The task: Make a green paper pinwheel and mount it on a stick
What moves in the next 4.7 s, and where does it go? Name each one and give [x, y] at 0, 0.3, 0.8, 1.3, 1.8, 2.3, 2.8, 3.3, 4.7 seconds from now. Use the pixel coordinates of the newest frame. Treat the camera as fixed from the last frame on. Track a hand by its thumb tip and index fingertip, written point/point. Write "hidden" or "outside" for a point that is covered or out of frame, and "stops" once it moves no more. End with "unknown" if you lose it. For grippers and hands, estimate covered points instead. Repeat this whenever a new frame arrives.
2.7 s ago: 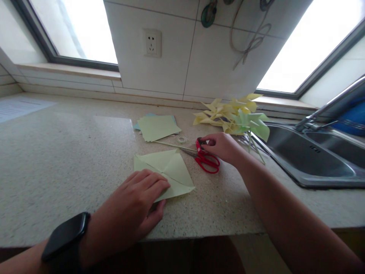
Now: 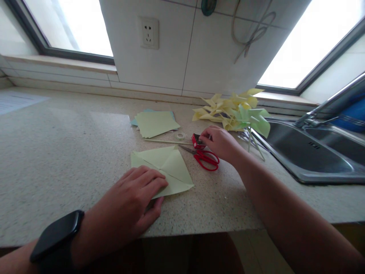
green paper square for pinwheel: [163, 169] [163, 169] [163, 169] [163, 169] [161, 167] [161, 159] [161, 158] [159, 159] [165, 164]
small metal pin: hidden [201, 135] [202, 130] [197, 131] [195, 138] [187, 156] [181, 163] [179, 162] [193, 150]
left hand: [160, 197]/[170, 190] [160, 197]/[170, 190] [160, 197]/[170, 190] [161, 196]/[169, 190] [159, 191]/[167, 189] [150, 171]/[157, 172] [152, 171]/[158, 171] [151, 172]/[158, 173] [146, 189]/[158, 174]
right hand: [201, 137]/[201, 141] [202, 133]/[202, 137] [204, 131]/[204, 130] [202, 133]/[199, 128] [198, 141]/[198, 138] [192, 157]/[191, 158] [184, 166]/[182, 168] [183, 164]/[181, 167] [195, 152]/[198, 149]

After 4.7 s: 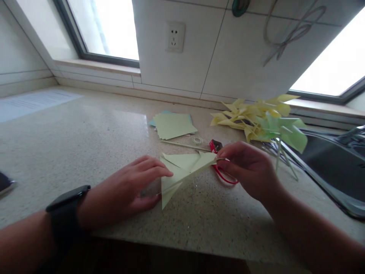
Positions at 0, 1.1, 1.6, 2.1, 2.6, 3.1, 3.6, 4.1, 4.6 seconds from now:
green paper square for pinwheel: [184, 170] [187, 183] [184, 188] [182, 191] [181, 193] [183, 194] [185, 197] [183, 182] [181, 187]
small metal pin: [217, 160] [216, 193] [201, 194] [194, 190] [192, 187] [192, 187] [193, 189] hidden hidden
left hand: [162, 194]/[175, 180] [161, 177]/[166, 179] [173, 181]/[177, 182] [177, 188]/[181, 187] [178, 191]/[182, 189] [178, 194]/[184, 192] [176, 200]/[187, 196] [151, 153]/[160, 138] [160, 156]/[168, 150]
right hand: [218, 162]/[223, 159] [219, 193]/[220, 195] [204, 192]/[206, 197] [199, 192]/[199, 194] [196, 192]/[196, 193] [196, 191]/[197, 190] [198, 190]/[196, 192] [204, 198]/[202, 202] [204, 208]/[198, 211]

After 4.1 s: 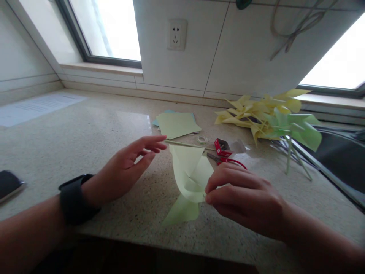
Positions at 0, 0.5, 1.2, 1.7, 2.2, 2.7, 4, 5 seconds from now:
green paper square for pinwheel: [188, 183] [187, 188] [185, 200] [189, 214] [194, 215] [194, 215] [193, 211] [197, 203]
left hand: [155, 153]/[164, 138] [164, 157]/[172, 150] [169, 174]/[172, 175] [183, 192]/[187, 187] [186, 208]/[181, 209] [187, 209]/[182, 211] [184, 203]/[188, 203] [188, 214]/[196, 219]
right hand: [211, 200]/[209, 204] [212, 211]/[206, 214] [215, 213]/[208, 219] [212, 214]/[206, 213] [207, 212]/[204, 213] [207, 212]/[203, 214] [203, 206]/[200, 206] [202, 205]/[203, 205]

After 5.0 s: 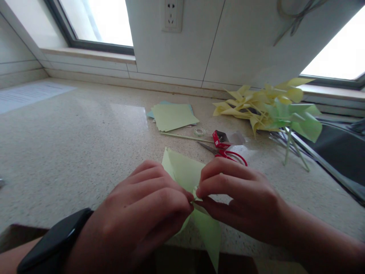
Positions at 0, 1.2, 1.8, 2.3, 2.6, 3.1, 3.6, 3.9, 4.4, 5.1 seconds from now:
green paper square for pinwheel: [194, 198] [188, 188] [189, 194] [185, 197] [182, 198] [186, 199] [184, 199] [182, 213] [184, 232] [194, 222]
left hand: [184, 210]/[193, 216] [174, 181]/[193, 153] [178, 177]/[189, 153] [172, 163]/[174, 144] [171, 172]/[177, 143] [178, 187]/[184, 160] [168, 190]/[180, 189] [155, 205]/[168, 213] [155, 242]/[168, 269] [168, 200]/[189, 196]
right hand: [200, 199]/[201, 200] [214, 202]/[206, 208] [212, 205]/[206, 211] [209, 207]/[203, 216] [204, 204]/[200, 209] [204, 203]/[203, 206] [205, 204]/[201, 207] [210, 217]/[201, 223] [213, 217]/[208, 238] [214, 218]/[211, 239]

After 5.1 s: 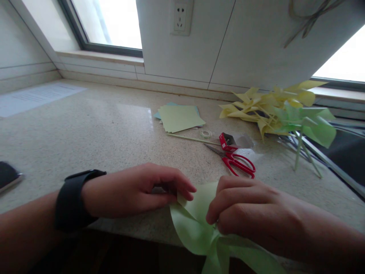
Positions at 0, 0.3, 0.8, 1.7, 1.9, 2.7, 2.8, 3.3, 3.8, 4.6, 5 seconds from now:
green paper square for pinwheel: [204, 225] [204, 222] [208, 222] [196, 184] [194, 179] [194, 179] [194, 180] [194, 181] [196, 183] [197, 176] [196, 170]
left hand: [177, 201]/[198, 198] [182, 199]/[195, 194] [186, 195]/[203, 199] [185, 172]/[200, 159] [181, 169]/[194, 154] [190, 165]/[193, 159] [191, 166]/[194, 160] [192, 173]/[197, 170] [192, 176]/[202, 176] [181, 164]/[191, 149] [188, 156]/[193, 145]
right hand: [224, 221]/[221, 242] [225, 223]/[220, 236] [228, 207]/[221, 219] [217, 184]/[209, 190] [217, 179]/[209, 184] [207, 176]/[203, 176] [206, 176]/[203, 177] [205, 175]/[202, 176] [205, 177]/[202, 178] [209, 176]/[206, 176] [216, 171]/[211, 174]

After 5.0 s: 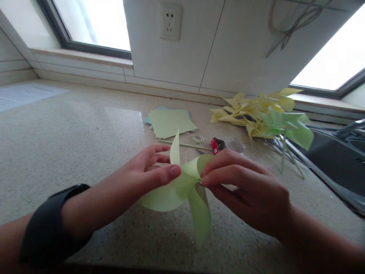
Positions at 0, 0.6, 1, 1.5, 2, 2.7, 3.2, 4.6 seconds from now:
green paper square for pinwheel: [187, 183] [187, 177] [188, 174] [187, 178] [187, 176] [185, 178] [185, 178] [188, 172]
left hand: [178, 167]/[184, 154] [189, 187]/[194, 166] [189, 185]/[195, 161] [187, 193]/[191, 158] [187, 190]/[192, 162] [186, 191]/[193, 157] [187, 188]/[193, 158] [189, 187]/[194, 166]
right hand: [208, 183]/[203, 188] [208, 176]/[206, 181] [208, 174]/[206, 174] [202, 169]/[206, 173] [202, 170]/[203, 169] [199, 173]/[195, 174] [199, 173]/[201, 174] [202, 160]/[204, 156]

